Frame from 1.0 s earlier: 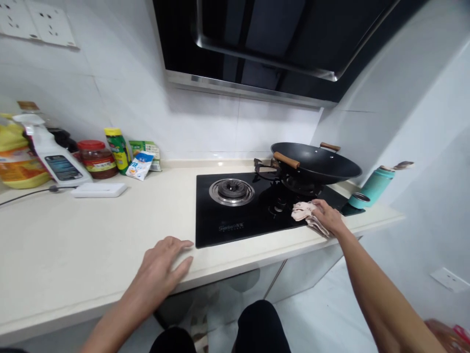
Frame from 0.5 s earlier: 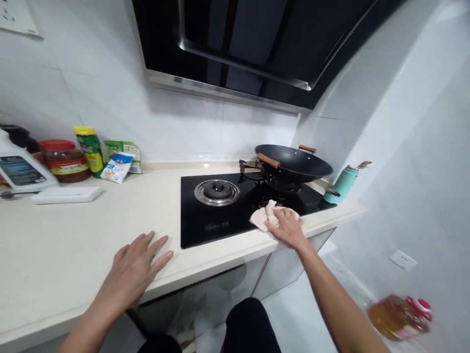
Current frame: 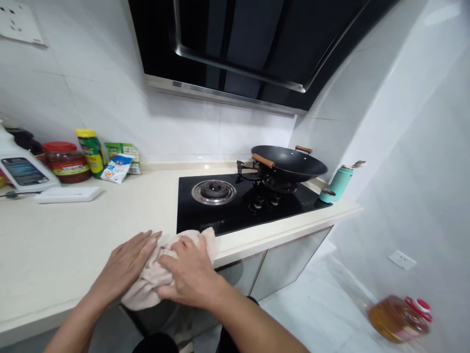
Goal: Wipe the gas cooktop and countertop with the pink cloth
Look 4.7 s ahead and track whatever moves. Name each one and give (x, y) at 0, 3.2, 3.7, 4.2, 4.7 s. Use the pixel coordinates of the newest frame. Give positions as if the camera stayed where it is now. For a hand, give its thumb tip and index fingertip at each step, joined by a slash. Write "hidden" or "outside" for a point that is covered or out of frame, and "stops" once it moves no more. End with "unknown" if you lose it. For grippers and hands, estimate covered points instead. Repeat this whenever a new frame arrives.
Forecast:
pink cloth: (167, 267) (190, 187) (178, 219) (218, 234) (213, 213)
left hand: (149, 255)/(159, 239) (163, 262)/(159, 244) (161, 258)/(161, 244) stops
right hand: (156, 296)/(161, 265) (179, 185)/(187, 181) (169, 225)/(172, 213) (218, 242)/(216, 234) (217, 201)/(216, 204)

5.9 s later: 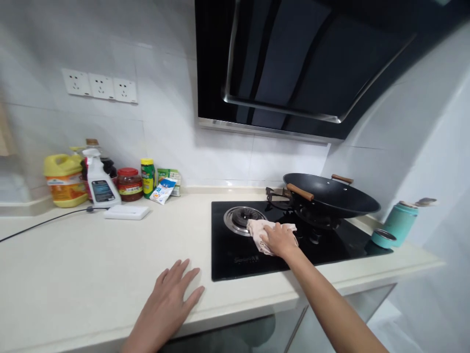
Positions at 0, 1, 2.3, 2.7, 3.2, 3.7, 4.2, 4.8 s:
pink cloth: (269, 234) (223, 208) (288, 260) (236, 263) (227, 284) (330, 254) (340, 261) (214, 298)
right hand: (262, 234)/(266, 227) (219, 211)/(218, 207) (280, 274)/(280, 255) (230, 287)/(228, 263) (224, 315)/(228, 288) (328, 259)/(332, 258) (337, 267)/(347, 266) (210, 329)/(212, 294)

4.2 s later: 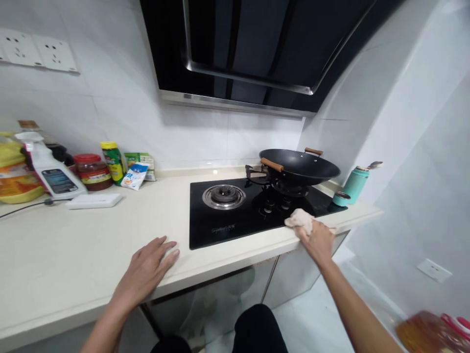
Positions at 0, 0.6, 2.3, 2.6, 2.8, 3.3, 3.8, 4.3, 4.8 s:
pink cloth: (303, 222) (189, 265) (191, 190) (187, 201) (189, 219) (191, 247) (213, 220) (206, 225) (244, 205)
left hand: (175, 255)/(176, 246) (168, 253)/(173, 246) (170, 265)/(172, 246) (170, 259)/(168, 244) (170, 255)/(166, 240) (167, 251)/(168, 238) (163, 248)/(165, 236) (166, 250)/(169, 241) (171, 256)/(175, 246)
right hand: (300, 227)/(308, 225) (187, 289)/(187, 262) (189, 196)/(190, 189) (188, 206)/(187, 199) (193, 228)/(190, 219) (192, 262)/(195, 255) (223, 207)/(224, 200) (201, 231)/(200, 223) (242, 210)/(240, 198)

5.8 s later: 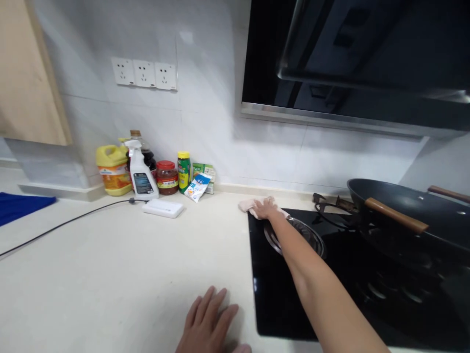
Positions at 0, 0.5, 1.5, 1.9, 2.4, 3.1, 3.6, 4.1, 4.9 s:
pink cloth: (260, 208) (224, 226) (310, 300) (400, 332) outside outside (276, 346) outside (228, 233)
left hand: (236, 348)/(240, 310) (221, 323)/(221, 290) outside/(253, 317) (259, 334)/(250, 302) (252, 328)/(245, 300) (256, 333)/(249, 302) outside/(256, 340) (245, 352)/(235, 300) (257, 249)/(248, 228)
right hand: (251, 207)/(255, 201) (213, 230)/(218, 217) (301, 314)/(292, 287) (412, 347)/(392, 324) outside (459, 343)/(459, 337) outside/(246, 352) (299, 282)/(285, 279) (255, 262)/(244, 263)

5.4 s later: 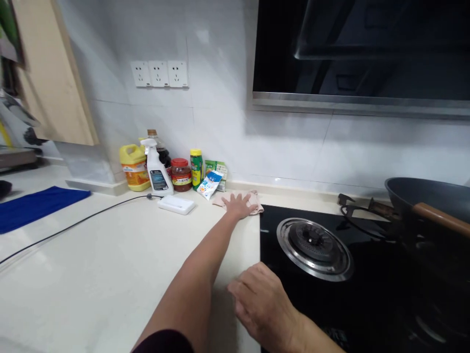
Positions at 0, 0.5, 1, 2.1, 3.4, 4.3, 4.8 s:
pink cloth: (238, 201) (222, 221) (146, 238) (66, 311) (183, 261) (4, 314) (16, 327)
left hand: (258, 205)/(249, 194) (241, 227)/(234, 211) (172, 236)/(162, 221) (111, 302)/(100, 276) (210, 264)/(204, 241) (52, 288)/(45, 280) (39, 316)/outside
right hand: (240, 294)/(231, 298) (249, 284)/(238, 286) (263, 264)/(254, 263) (262, 268)/(253, 267) (257, 280)/(248, 281) (261, 278)/(252, 277) (262, 271)/(252, 269)

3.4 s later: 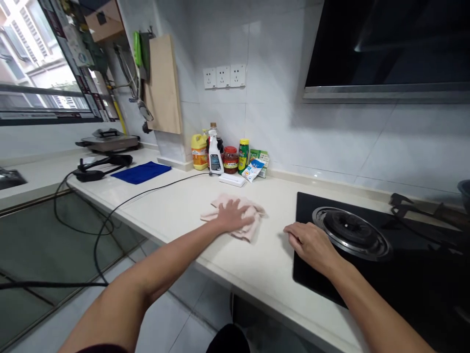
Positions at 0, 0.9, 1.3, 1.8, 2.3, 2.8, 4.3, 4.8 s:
pink cloth: (235, 216) (151, 218) (157, 225) (218, 267) (234, 272) (173, 237) outside outside
left hand: (255, 220)/(249, 207) (169, 211)/(162, 208) (165, 223)/(145, 219) (228, 257)/(198, 252) (201, 295)/(195, 272) (158, 286)/(152, 272) unknown
right hand: (292, 234)/(284, 234) (295, 236)/(287, 235) (296, 230)/(288, 229) (273, 245)/(263, 243) (218, 297)/(217, 272) (166, 242)/(161, 231) outside outside

